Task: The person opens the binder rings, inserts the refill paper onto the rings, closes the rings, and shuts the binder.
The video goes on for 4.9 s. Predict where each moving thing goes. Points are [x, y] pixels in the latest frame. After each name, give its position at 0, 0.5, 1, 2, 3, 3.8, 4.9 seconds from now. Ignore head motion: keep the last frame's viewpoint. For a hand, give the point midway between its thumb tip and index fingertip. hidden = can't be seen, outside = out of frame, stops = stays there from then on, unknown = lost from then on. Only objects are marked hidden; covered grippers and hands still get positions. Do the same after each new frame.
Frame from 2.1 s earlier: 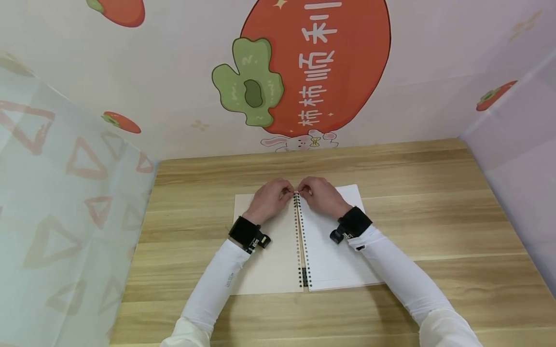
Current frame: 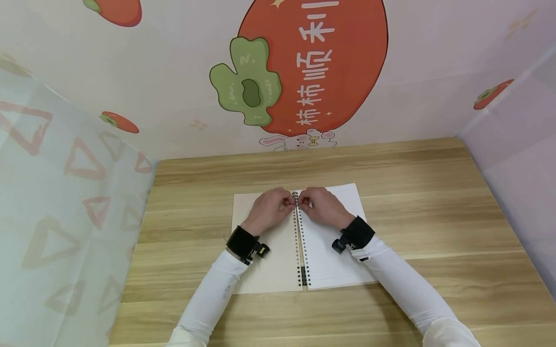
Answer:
left hand: [289, 208] [290, 207] [290, 207] [287, 209] [285, 245] [291, 270] [295, 271]
right hand: [296, 207] [296, 206] [296, 206] [300, 207] [316, 243] [305, 269] [303, 269]

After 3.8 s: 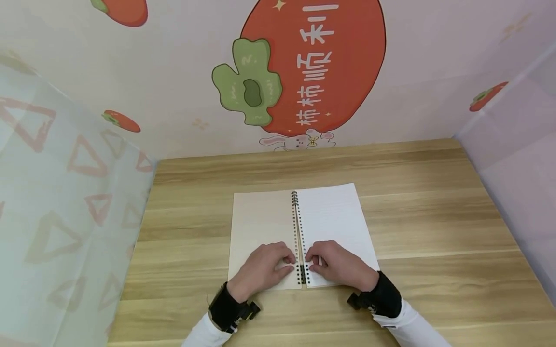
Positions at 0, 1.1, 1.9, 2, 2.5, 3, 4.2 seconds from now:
left hand: [291, 268] [294, 269] [296, 268] [297, 268] [297, 267] [294, 267] [294, 286]
right hand: [304, 267] [302, 267] [301, 267] [301, 267] [301, 267] [305, 266] [304, 286]

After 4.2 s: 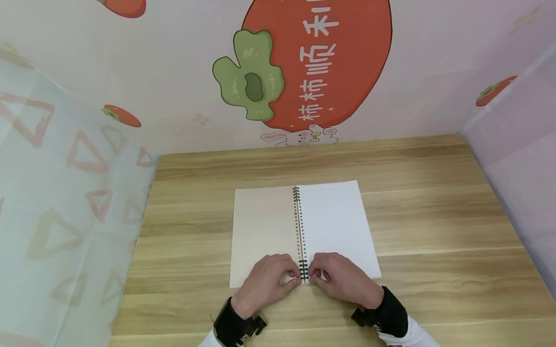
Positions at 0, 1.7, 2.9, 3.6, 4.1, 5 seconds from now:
ring binder notebook with tan cover: [301, 233] [301, 233] [301, 234] [301, 234] [310, 234] [327, 231]
left hand: [296, 283] [295, 281] [231, 227] [232, 219] [267, 212] [338, 213]
right hand: [306, 283] [305, 282] [342, 237] [343, 238] stops

